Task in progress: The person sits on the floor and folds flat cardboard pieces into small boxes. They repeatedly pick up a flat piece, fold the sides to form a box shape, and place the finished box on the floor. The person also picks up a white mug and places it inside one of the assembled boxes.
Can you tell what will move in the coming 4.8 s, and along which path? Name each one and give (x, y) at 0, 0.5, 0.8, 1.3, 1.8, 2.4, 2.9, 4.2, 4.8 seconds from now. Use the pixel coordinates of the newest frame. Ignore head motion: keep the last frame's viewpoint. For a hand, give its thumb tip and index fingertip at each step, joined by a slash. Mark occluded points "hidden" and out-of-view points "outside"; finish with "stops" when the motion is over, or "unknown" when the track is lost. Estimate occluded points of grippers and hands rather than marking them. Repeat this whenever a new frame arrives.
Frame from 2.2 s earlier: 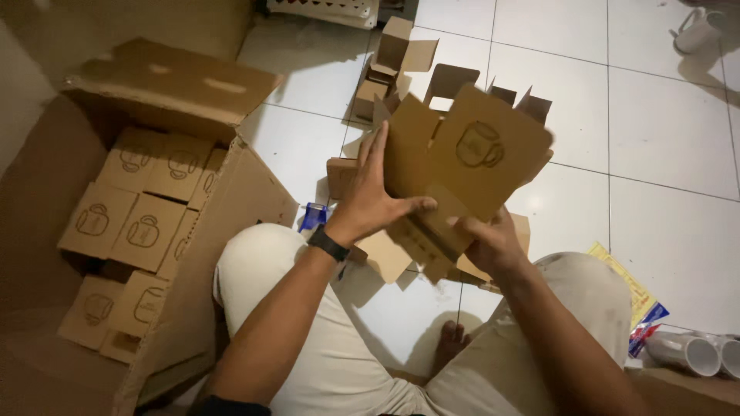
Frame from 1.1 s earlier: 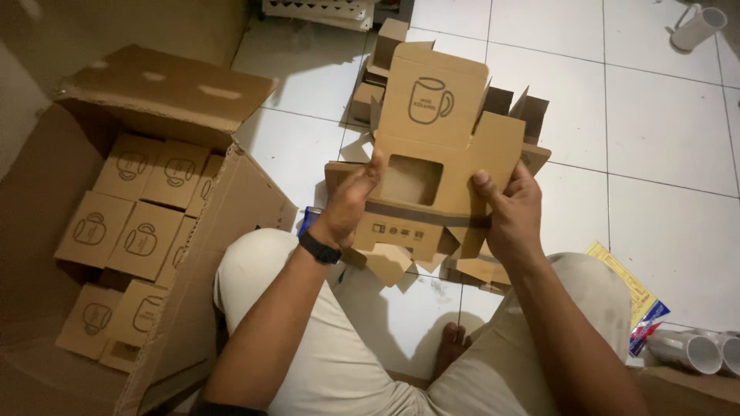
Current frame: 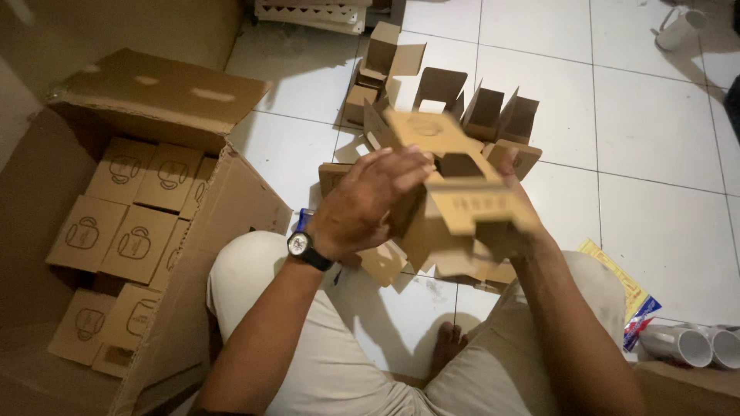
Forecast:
small brown cardboard mug box: (457, 196) (433, 226) (435, 233) (436, 228) (435, 225) (431, 221) (422, 194) (433, 167) (431, 166)
left hand: (405, 211)/(433, 176) (404, 266)/(422, 182) (404, 270)/(428, 190) (422, 257)/(436, 183) (429, 242)/(438, 177) (404, 231)/(423, 183) (399, 207)/(402, 157) (429, 200)/(406, 167) (434, 210)/(419, 205)
right hand: (499, 164)/(455, 160) (477, 223)/(448, 199) (462, 250)/(433, 200) (440, 248)/(434, 195) (434, 239)/(431, 189) (447, 214)/(438, 186) (442, 212)/(449, 158) (459, 201)/(473, 165) (456, 201)/(486, 173)

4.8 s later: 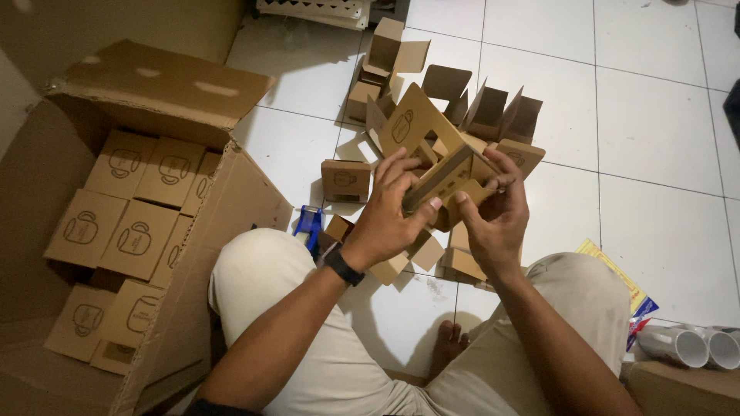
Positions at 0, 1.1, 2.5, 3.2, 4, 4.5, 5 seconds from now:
small brown cardboard mug box: (437, 164) (427, 157) (440, 170) (445, 173) (433, 152) (467, 164) (444, 189)
left hand: (439, 209)/(423, 203) (433, 200)/(422, 193) (440, 197)/(435, 187) (442, 197)/(435, 190) (415, 225)/(428, 211) (462, 251)/(458, 208) (432, 200)/(434, 188)
right hand: (461, 200)/(492, 172) (442, 204)/(455, 200) (448, 204)/(489, 147) (449, 194)/(493, 144) (507, 191)/(490, 146) (490, 187)/(484, 173) (480, 203)/(467, 189)

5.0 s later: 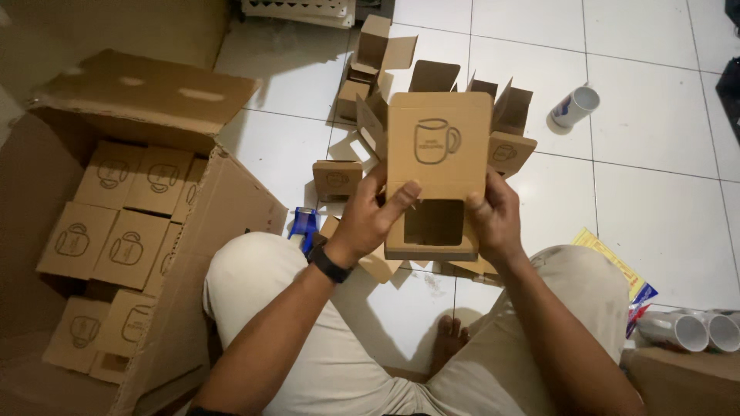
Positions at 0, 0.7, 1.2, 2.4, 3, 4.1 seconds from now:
small brown cardboard mug box: (435, 185) (469, 198) (464, 217) (505, 165) (469, 163) (462, 167)
small brown cardboard mug box: (336, 183) (336, 183) (336, 183) (336, 183) hidden (345, 169)
left hand: (423, 197)/(425, 185) (445, 231)/(420, 183) (444, 245)/(441, 210) (357, 124)/(359, 126) (372, 122)/(375, 127) (321, 102)/(328, 112)
right hand: (471, 198)/(458, 184) (470, 199)/(459, 180) (452, 200)/(446, 202) (504, 189)/(509, 151) (470, 201)/(479, 170) (344, 187)/(349, 153)

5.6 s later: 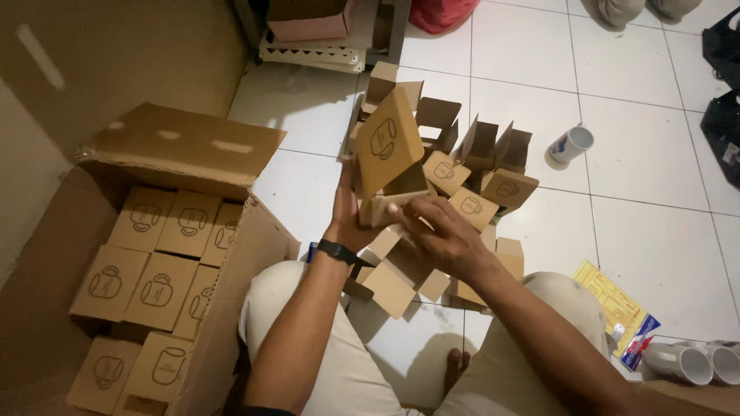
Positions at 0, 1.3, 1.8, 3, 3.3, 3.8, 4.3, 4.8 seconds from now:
small brown cardboard mug box: (388, 168) (457, 217) (436, 232) (384, 235) (393, 201) (508, 165) (519, 169) (509, 181)
white mug with blue print: (570, 144) (570, 144) (570, 144) (570, 144) (570, 144) (570, 144) (573, 126) (549, 146)
left hand: (359, 158)/(398, 157) (425, 230)/(415, 183) (445, 285)/(428, 231) (375, 201)/(402, 189) (392, 183)/(413, 174) (421, 190)/(442, 192) (448, 188)/(455, 191) (441, 192)/(453, 199)
right hand: (399, 244)/(397, 223) (472, 209)/(479, 182) (490, 224)/(495, 221) (430, 220)/(421, 210) (418, 184)/(406, 173) (473, 181)/(457, 179) (578, 95)/(575, 93) (558, 127)/(564, 126)

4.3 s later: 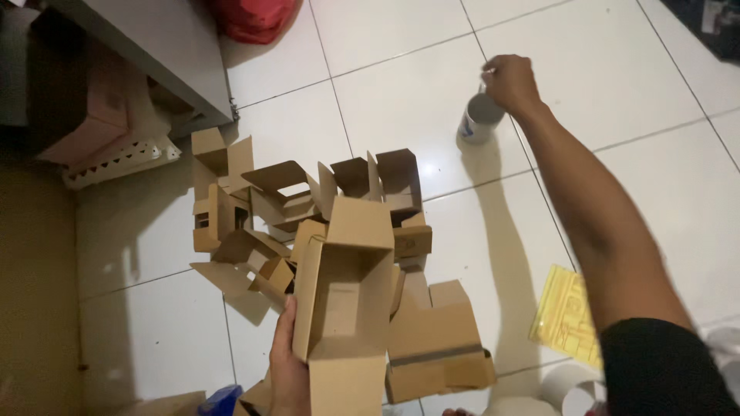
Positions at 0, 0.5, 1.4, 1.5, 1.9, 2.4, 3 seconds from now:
small brown cardboard mug box: (347, 300) (353, 308) (237, 305) (226, 307) (191, 332) (189, 341) (182, 341)
white mug with blue print: (481, 117) (474, 132) (474, 163) (434, 201) (162, 386) (179, 357) (148, 389)
left hand: (293, 307)/(319, 291) (296, 303)/(327, 293) (173, 330)/(241, 304) (154, 343)/(219, 307) (136, 366)/(178, 334) (132, 361)/(177, 336) (131, 364)/(183, 341)
right hand: (473, 75)/(470, 71) (475, 107)/(484, 101) (523, 125)/(523, 126) (475, 151)/(479, 148) (103, 362)/(143, 334) (146, 339)/(183, 317) (178, 395)/(171, 394)

